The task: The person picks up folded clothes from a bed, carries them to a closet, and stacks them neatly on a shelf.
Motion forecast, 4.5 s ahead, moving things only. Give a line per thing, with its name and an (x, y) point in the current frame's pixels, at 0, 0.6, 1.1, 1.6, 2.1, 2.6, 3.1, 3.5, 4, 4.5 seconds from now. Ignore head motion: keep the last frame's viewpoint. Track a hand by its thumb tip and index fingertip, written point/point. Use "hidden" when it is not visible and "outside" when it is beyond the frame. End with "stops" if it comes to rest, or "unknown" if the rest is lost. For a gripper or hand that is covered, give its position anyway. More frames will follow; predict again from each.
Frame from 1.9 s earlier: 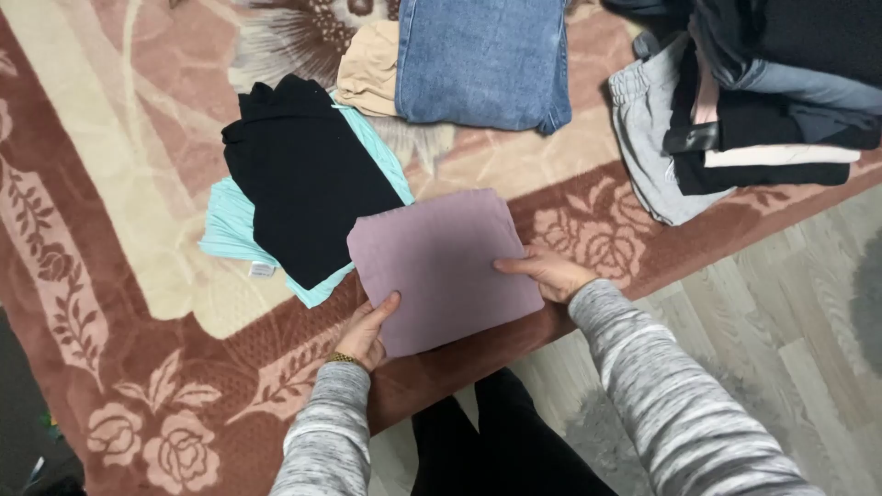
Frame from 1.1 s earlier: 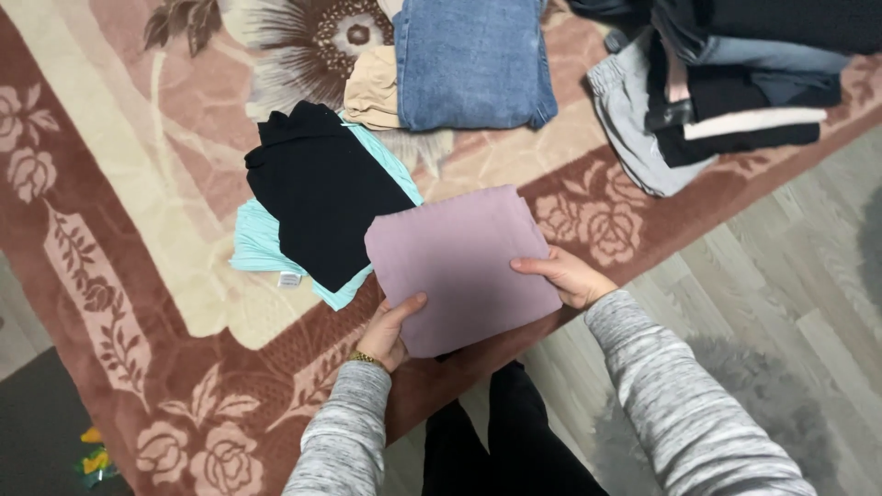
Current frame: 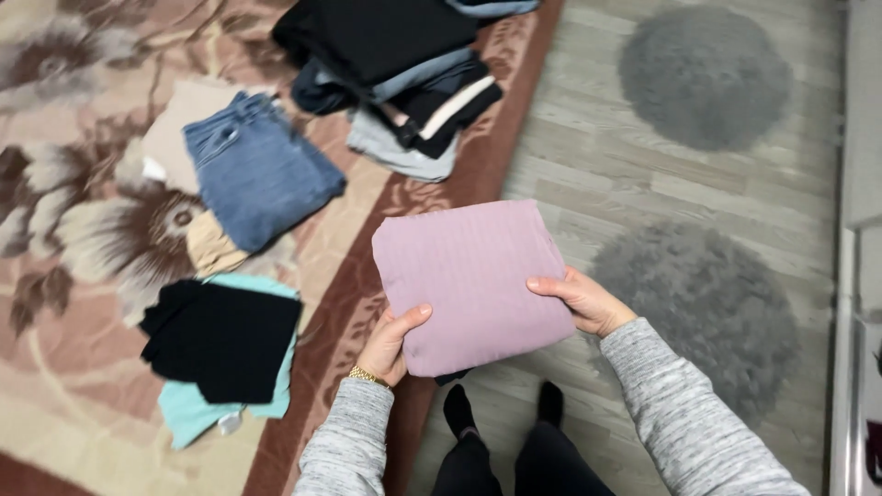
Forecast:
folded pink and black clothes bundle: (474, 287) (646, 307) outside outside outside outside hidden hidden hidden hidden
left hand: (433, 302)/(429, 287) (606, 305)/(600, 290) (853, 365)/(830, 346) outside outside outside unknown
right hand: (522, 283)/(516, 273) (695, 325)/(683, 305) outside outside outside outside unknown

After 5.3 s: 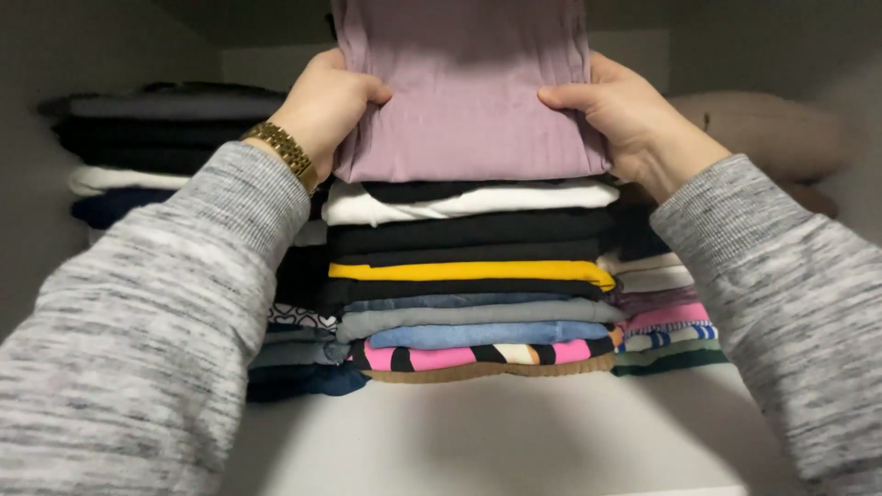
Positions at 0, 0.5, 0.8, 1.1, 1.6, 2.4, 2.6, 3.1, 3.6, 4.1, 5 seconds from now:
folded pink and black clothes bundle: (466, 99) (464, 129) (460, 163) (447, 156) (465, 152) (477, 148) (472, 153) (466, 156) (479, 170) (462, 168) (454, 159)
left hand: (383, 93)/(380, 74) (389, 126)/(374, 111) (391, 145)/(371, 123) (461, 176)/(430, 119) (409, 154)/(407, 145) (412, 134)/(423, 131) (398, 166)/(406, 164) (390, 90)/(384, 107) (464, 132)/(455, 150) (436, 129)/(427, 154) (439, 200)/(407, 114)
right hand: (543, 98)/(545, 71) (534, 125)/(531, 119) (540, 144)/(551, 137) (473, 176)/(467, 140) (524, 169)/(526, 143) (558, 161)/(552, 140) (566, 156)/(570, 160) (633, 130)/(591, 145) (451, 123)/(461, 142) (443, 149)/(473, 180) (496, 237)/(505, 154)

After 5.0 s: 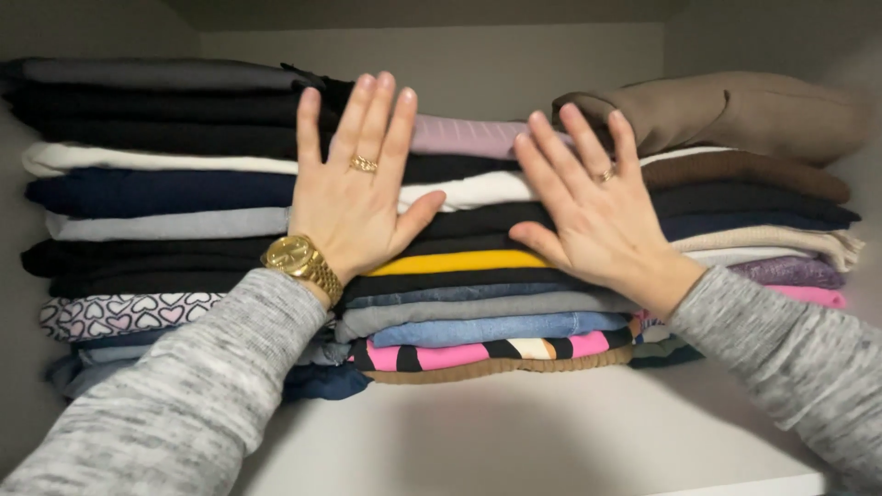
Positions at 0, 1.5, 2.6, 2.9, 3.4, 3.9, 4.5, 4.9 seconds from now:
left hand: (446, 191)/(411, 96) (449, 334)/(402, 238) outside outside unknown
right hand: (507, 230)/(517, 141) (618, 310)/(625, 220) (612, 378)/(609, 373) (613, 452)/(594, 435) unknown

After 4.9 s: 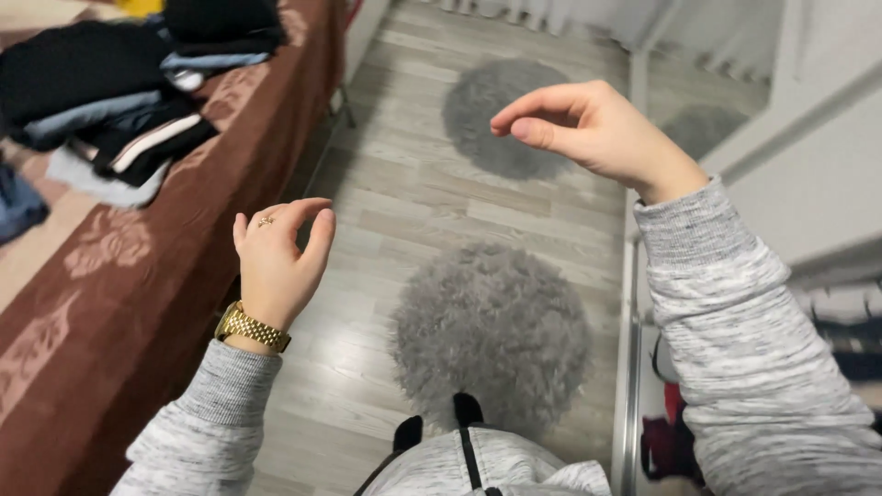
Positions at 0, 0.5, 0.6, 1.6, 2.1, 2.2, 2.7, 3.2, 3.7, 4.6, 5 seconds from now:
left hand: (328, 216)/(331, 212) (260, 278)/(266, 271) (246, 287)/(252, 280) outside outside outside outside outside outside outside outside
right hand: (514, 131)/(498, 127) (408, 128)/(393, 132) (388, 132)/(374, 137) (73, 199)/(68, 201) (46, 223)/(49, 226) (43, 224)/(46, 227) (22, 256)/(26, 263) (42, 284)/(47, 288) (2, 331)/(46, 348) outside (6, 314)/(16, 303)

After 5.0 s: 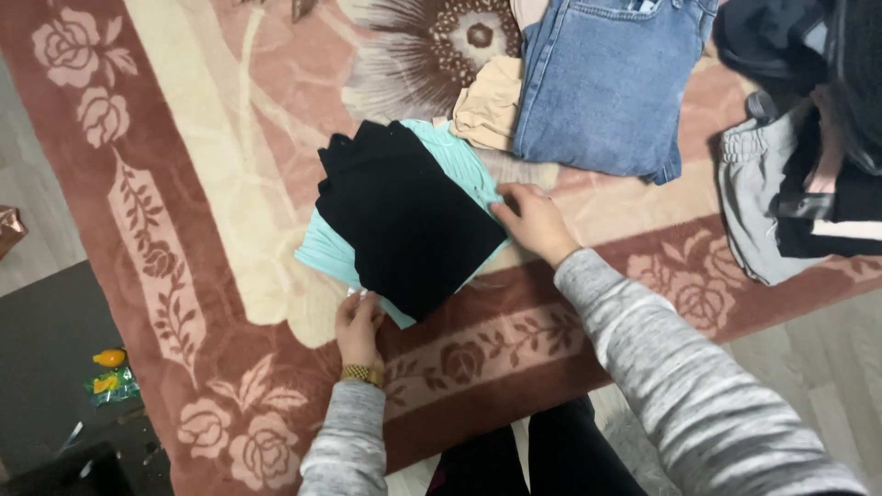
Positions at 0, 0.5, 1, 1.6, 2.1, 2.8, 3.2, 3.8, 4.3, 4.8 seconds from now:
folded black and mint clothes bundle: (407, 223) (405, 222) (419, 250) (511, 283) (636, 356) outside outside outside outside outside
left hand: (376, 293)/(359, 294) (388, 232)/(370, 240) (379, 238)/(399, 246) (464, 263)/(470, 264) (611, 344)/(606, 343) outside outside outside outside outside
right hand: (493, 206)/(498, 189) (434, 196)/(464, 162) (461, 201)/(469, 208) (541, 233)/(527, 246) (687, 324)/(652, 320) outside outside outside outside outside

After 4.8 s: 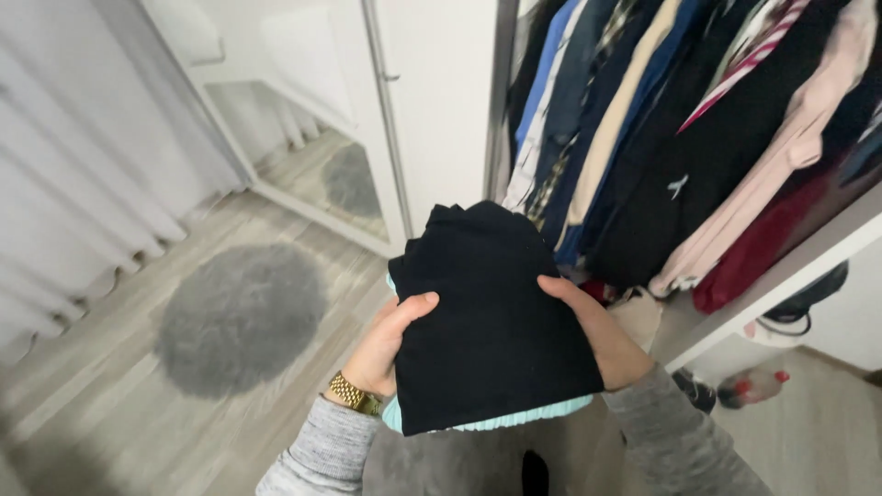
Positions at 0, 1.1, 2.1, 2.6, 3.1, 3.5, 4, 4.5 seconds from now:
folded black and mint clothes bundle: (489, 324) outside outside outside outside outside outside outside
left hand: (443, 292)/(447, 287) outside outside outside outside outside outside outside
right hand: (529, 268)/(497, 284) outside outside outside outside outside outside outside

